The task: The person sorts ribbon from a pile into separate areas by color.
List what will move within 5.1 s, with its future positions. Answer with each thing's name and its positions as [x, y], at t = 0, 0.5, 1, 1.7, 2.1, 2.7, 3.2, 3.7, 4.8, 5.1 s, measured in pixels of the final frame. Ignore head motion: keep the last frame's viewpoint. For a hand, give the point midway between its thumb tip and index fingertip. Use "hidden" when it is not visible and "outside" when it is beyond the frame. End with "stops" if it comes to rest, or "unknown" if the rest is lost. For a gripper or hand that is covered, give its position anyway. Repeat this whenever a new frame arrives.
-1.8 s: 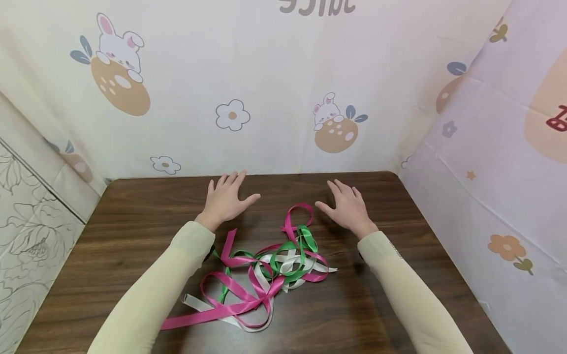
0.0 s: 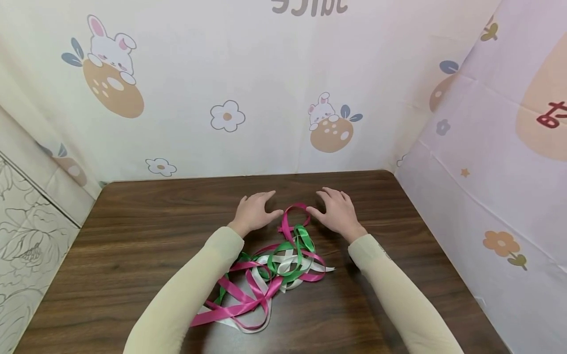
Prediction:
left hand: [287, 202] [292, 207] [294, 211] [296, 213] [295, 214] [297, 216] [296, 219] [292, 220] [291, 213] [292, 208]
right hand: [322, 201] [321, 203] [320, 204] [319, 209] [318, 211] [317, 214] [317, 215] [319, 214] [324, 205] [325, 202]

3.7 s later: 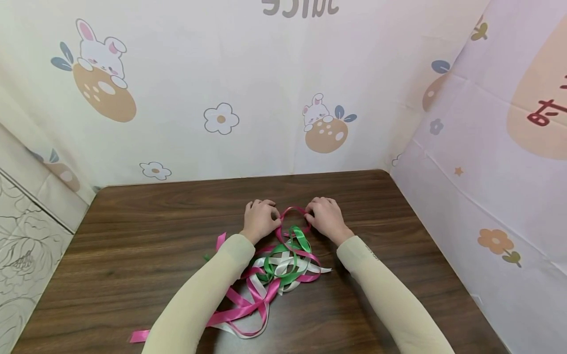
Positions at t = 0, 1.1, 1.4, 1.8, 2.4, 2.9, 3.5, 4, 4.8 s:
pink satin ribbon: [293, 208] [294, 201] [295, 196] [295, 192] [296, 191] [295, 190] [294, 188] stops
left hand: [288, 221] [287, 214] [287, 210] [286, 202] [283, 195] [281, 192] [278, 190] [276, 189] [268, 189]
right hand: [315, 215] [319, 206] [320, 202] [323, 197] [326, 192] [326, 189] [325, 188] [325, 188] [332, 186]

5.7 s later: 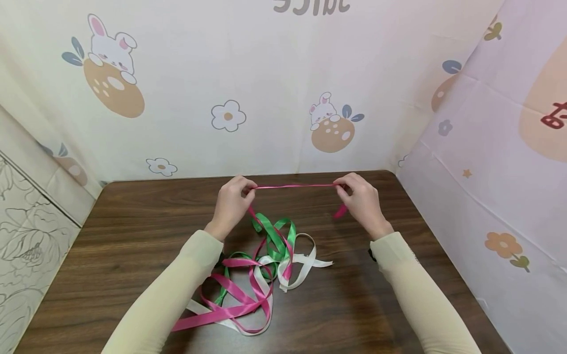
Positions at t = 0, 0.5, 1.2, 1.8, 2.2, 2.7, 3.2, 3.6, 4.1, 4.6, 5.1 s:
pink satin ribbon: [295, 186] [293, 187] [288, 187] [285, 189] [280, 190] [275, 190] [271, 189] stops
left hand: [263, 189] [256, 191] [242, 191] [231, 194] [220, 197] [205, 196] [195, 198] [189, 198] [185, 196] [179, 196] [176, 196]
right hand: [345, 186] [350, 186] [353, 185] [356, 186] [356, 186] [359, 184] [361, 183] [363, 184] [367, 185] [373, 186] [380, 185]

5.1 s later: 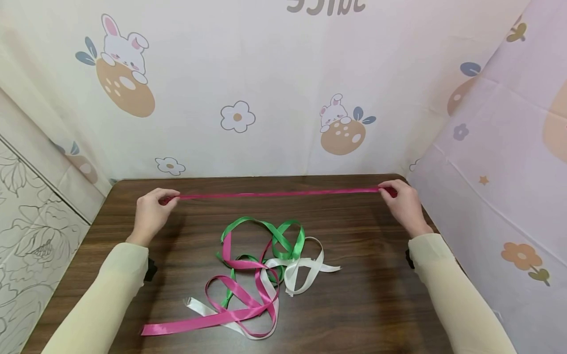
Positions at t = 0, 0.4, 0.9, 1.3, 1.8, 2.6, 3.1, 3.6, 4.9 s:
left hand: [184, 196] [182, 196] [183, 190] [187, 189] [191, 186] stops
right hand: [391, 189] [391, 188] [385, 186] [383, 183] [377, 184] [371, 184] [373, 185] [381, 182] [384, 176]

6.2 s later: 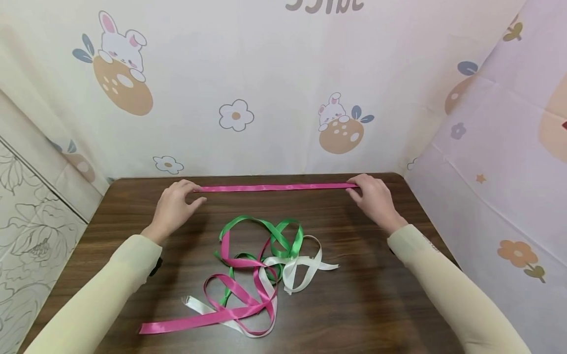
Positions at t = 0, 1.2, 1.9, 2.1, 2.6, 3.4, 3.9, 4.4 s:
pink satin ribbon: [259, 308] [259, 308] [259, 308] [259, 308] [259, 308] [259, 308] [260, 301] [261, 291]
left hand: [210, 196] [235, 237] [246, 256] [247, 260] [251, 264] stops
right hand: [357, 187] [321, 218] [301, 238] [297, 243] [286, 254] [273, 268] stops

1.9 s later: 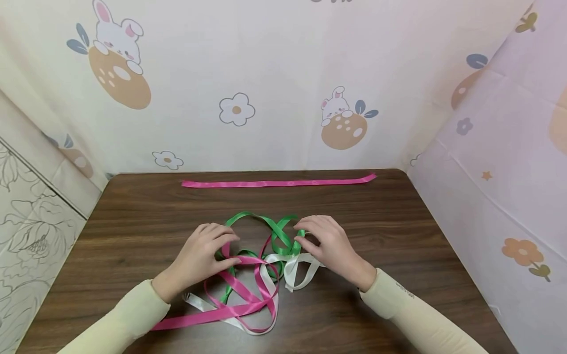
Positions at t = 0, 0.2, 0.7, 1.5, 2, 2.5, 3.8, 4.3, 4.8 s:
pink satin ribbon: [260, 305] [260, 305] [260, 305] [260, 305] [261, 299] [262, 289] [282, 268] [284, 242] [286, 238]
left hand: [247, 254] [248, 258] [253, 262] [252, 264] [251, 264] [252, 264] [250, 249] [245, 244] [240, 242]
right hand: [303, 236] [298, 241] [287, 252] [274, 267] [275, 267] [276, 267] [287, 253] [294, 243] [303, 238]

